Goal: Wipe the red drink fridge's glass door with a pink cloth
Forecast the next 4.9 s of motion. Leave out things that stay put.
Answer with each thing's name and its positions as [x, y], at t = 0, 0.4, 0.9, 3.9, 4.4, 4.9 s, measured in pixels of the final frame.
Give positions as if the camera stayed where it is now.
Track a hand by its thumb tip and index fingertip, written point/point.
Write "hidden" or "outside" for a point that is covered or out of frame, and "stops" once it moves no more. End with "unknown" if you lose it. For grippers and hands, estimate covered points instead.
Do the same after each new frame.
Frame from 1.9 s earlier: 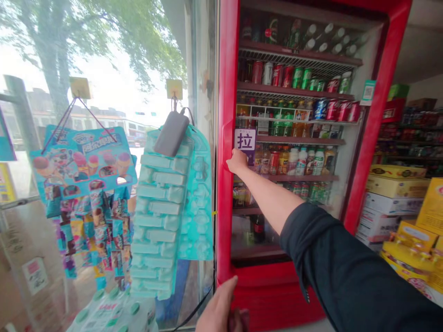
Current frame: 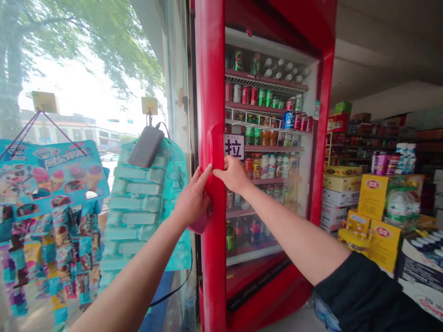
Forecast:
red-framed glass fridge door: [269, 152] [278, 158] [318, 155] hidden hidden outside
pink cloth: [201, 222] [227, 257] outside outside outside outside
left hand: [203, 195]/[210, 165] [226, 214]/[239, 179] [306, 274]/[331, 219] outside outside outside
right hand: [213, 170]/[217, 167] [248, 178]/[250, 169] [369, 194]/[359, 171] unknown

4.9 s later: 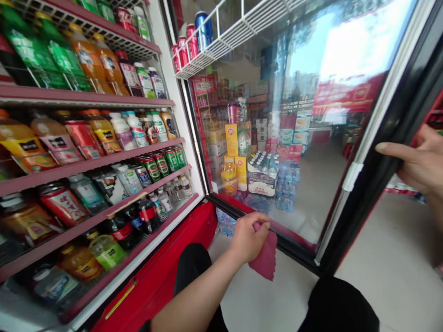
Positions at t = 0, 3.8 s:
red-framed glass fridge door: [284, 111] [251, 130]
left hand: [266, 223]/[270, 221] [107, 65]/[69, 42]

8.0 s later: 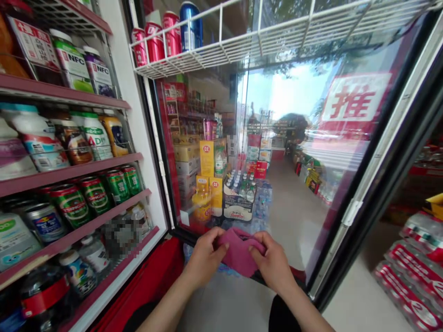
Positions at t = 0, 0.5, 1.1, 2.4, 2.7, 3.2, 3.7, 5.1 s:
red-framed glass fridge door: [260, 120] [260, 120] [260, 120] [253, 115] [247, 119] [236, 118] [235, 121] [239, 117]
pink cloth: [239, 251] [257, 175] [266, 171] [267, 169] [263, 165] [241, 163] [219, 162] [205, 161]
left hand: [227, 244]/[227, 244] [248, 176]/[247, 174] [247, 169]/[243, 172] [247, 186]/[256, 169] [246, 184]/[253, 167] [230, 182]/[234, 165] [207, 179]/[211, 163] [194, 177]/[196, 162]
right hand: [250, 244]/[253, 245] [271, 171]/[274, 175] [255, 185]/[250, 181] [254, 186]/[254, 166] [253, 183]/[252, 166] [237, 179]/[234, 164] [215, 176]/[211, 161] [204, 169]/[196, 161]

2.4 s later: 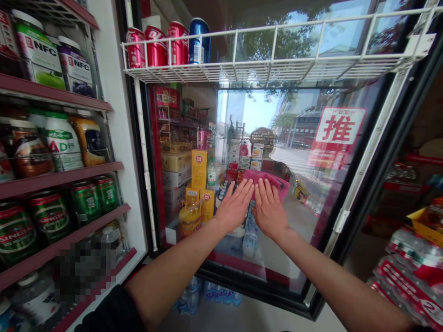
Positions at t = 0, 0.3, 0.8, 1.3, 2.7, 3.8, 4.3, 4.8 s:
red-framed glass fridge door: [256, 129] [247, 132] [235, 130] [234, 134] [238, 130] stops
pink cloth: [267, 186] [261, 181] [237, 177] [214, 175] [198, 173] [208, 177] [196, 176] [222, 176]
left hand: [245, 205]/[255, 186] [243, 202]/[251, 183] [225, 197]/[229, 179] [199, 194]/[205, 176] [184, 190]/[187, 174] [190, 194]/[195, 176] [183, 193]/[184, 174] [209, 192]/[211, 174]
right hand: [253, 205]/[254, 183] [251, 201]/[250, 182] [232, 194]/[229, 178] [208, 190]/[204, 174] [197, 182]/[187, 173] [201, 192]/[197, 175] [184, 193]/[184, 174] [213, 191]/[211, 173]

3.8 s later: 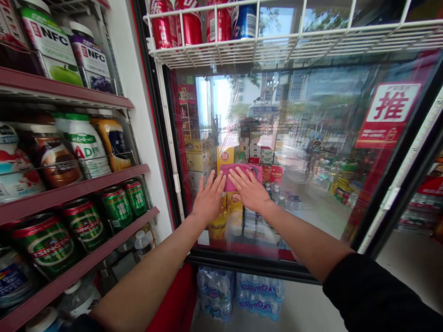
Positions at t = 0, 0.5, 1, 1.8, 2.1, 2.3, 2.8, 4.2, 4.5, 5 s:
pink cloth: [241, 177] [227, 177] [258, 176] [248, 171] [215, 168] [201, 167] [227, 167] [198, 162] [200, 161] [267, 164]
left hand: [221, 198]/[225, 177] [213, 197]/[213, 175] [244, 196]/[245, 174] [231, 191]/[232, 169] [201, 186]/[200, 166] [190, 184]/[187, 165] [215, 187]/[214, 165] [192, 187]/[186, 163] [193, 185]/[185, 163] [227, 188]/[221, 165]
right hand: [233, 195]/[227, 176] [214, 197]/[212, 175] [248, 194]/[244, 173] [235, 189]/[232, 168] [204, 184]/[198, 166] [192, 183]/[186, 165] [218, 184]/[212, 164] [190, 175]/[183, 161] [189, 177]/[185, 158] [254, 179]/[254, 158]

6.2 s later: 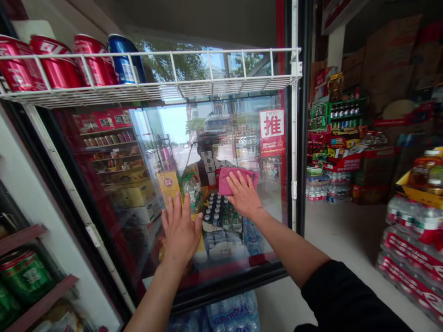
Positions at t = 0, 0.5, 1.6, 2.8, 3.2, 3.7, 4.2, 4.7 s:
pink cloth: [237, 182] [235, 185] [238, 195] [202, 207] [235, 186] [164, 194] [124, 196] [217, 175]
left hand: [198, 213]/[187, 195] [213, 211]/[202, 191] [219, 215]/[209, 195] [179, 246]/[165, 226] [150, 250]/[136, 229] [131, 265]/[112, 242] [126, 250]/[107, 230] [142, 229]/[125, 208]
right hand: [227, 197]/[225, 178] [224, 200]/[225, 179] [225, 208]/[231, 189] [197, 222]/[187, 210] [226, 200]/[222, 186] [152, 213]/[142, 195] [112, 217]/[99, 198] [209, 191]/[203, 173]

